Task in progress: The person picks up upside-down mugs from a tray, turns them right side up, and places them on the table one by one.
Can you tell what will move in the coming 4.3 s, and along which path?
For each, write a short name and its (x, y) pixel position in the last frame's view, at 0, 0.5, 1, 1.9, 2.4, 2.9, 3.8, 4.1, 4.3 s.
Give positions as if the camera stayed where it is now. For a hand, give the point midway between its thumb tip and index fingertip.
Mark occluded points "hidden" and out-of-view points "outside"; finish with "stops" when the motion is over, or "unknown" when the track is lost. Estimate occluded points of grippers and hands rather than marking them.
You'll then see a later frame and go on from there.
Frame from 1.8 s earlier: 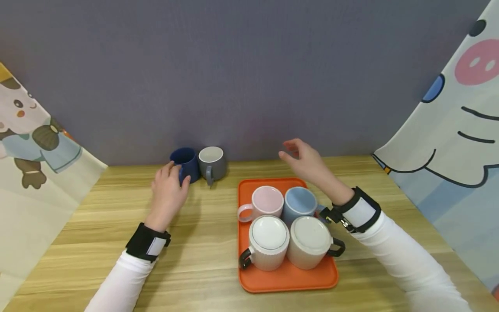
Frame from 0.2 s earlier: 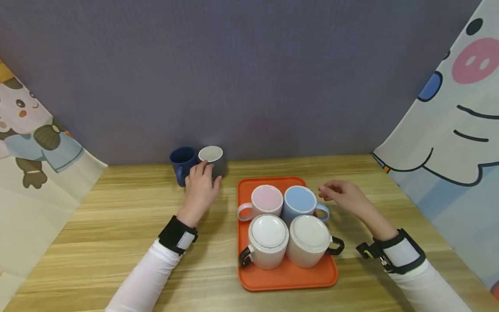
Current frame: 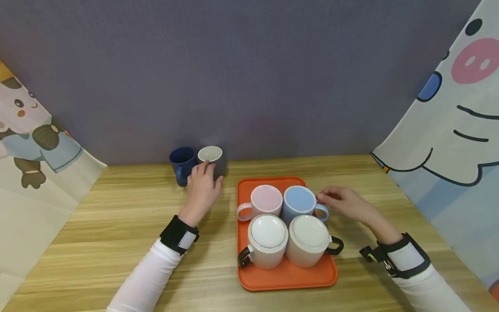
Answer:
light blue mug: (299, 203) (299, 203) (299, 203) (299, 203) (297, 199) (300, 198) (301, 174) (300, 164) (298, 158)
left hand: (220, 172) (228, 173) (238, 173) (238, 172) (235, 170) (234, 165) (244, 155) (249, 152) (252, 151)
right hand: (321, 199) (320, 207) (320, 210) (322, 213) (323, 210) (324, 203) (330, 178) (329, 169) (328, 164)

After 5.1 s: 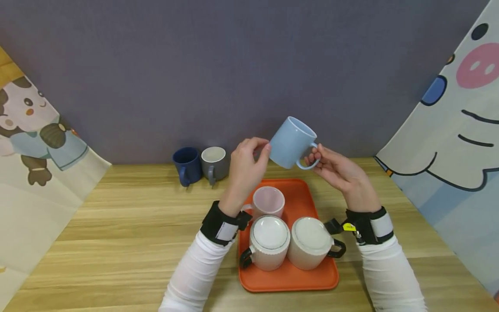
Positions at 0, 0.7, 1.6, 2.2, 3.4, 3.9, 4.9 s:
light blue mug: (292, 143) (290, 130) (283, 123) (278, 123) (274, 123) (274, 125) (257, 126)
left hand: (272, 146) (281, 148) (286, 148) (278, 146) (269, 141) (268, 143) (254, 143)
right hand: (321, 149) (321, 137) (309, 135) (296, 141) (291, 144) (291, 145) (318, 145)

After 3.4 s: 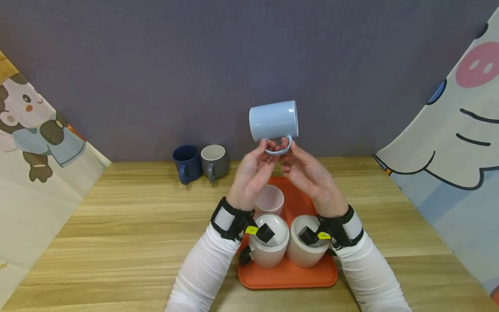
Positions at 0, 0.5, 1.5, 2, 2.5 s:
light blue mug: (274, 121) (273, 123) (257, 125) (250, 129) (242, 135)
left hand: (268, 140) (267, 141) (253, 141) (247, 144) (241, 149)
right hand: (290, 142) (290, 143) (317, 144) (322, 150) (324, 157)

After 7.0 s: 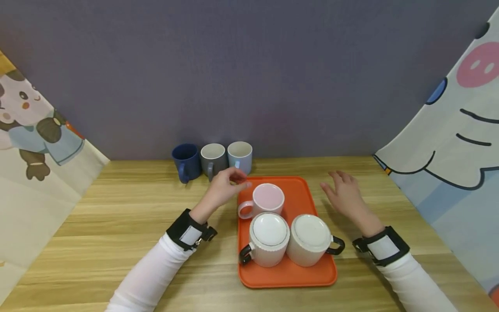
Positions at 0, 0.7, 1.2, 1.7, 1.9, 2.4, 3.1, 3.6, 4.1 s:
pink mug: (268, 199) (268, 199) (269, 200) (270, 200) (270, 200) (270, 197) (265, 163) (264, 145) (266, 130)
left hand: (249, 181) (254, 204) (252, 209) (254, 210) (254, 210) (256, 204) (252, 172) (251, 156) (254, 145)
right hand: (331, 179) (317, 177) (308, 176) (307, 174) (307, 174) (306, 168) (308, 156) (306, 152) (299, 150)

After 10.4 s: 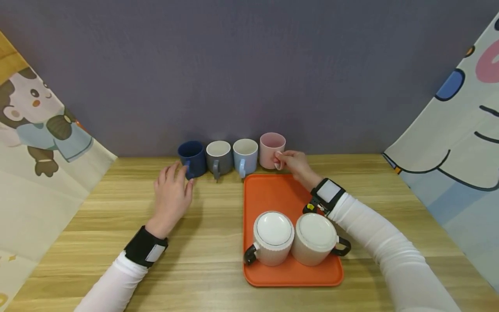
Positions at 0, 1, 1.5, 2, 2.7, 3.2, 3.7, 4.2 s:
left hand: (189, 174) (179, 175) (180, 175) (190, 169) (207, 161) (222, 159) (236, 160) (246, 160)
right hand: (279, 157) (276, 162) (277, 163) (296, 155) (311, 156) (324, 168) (328, 182) (334, 208)

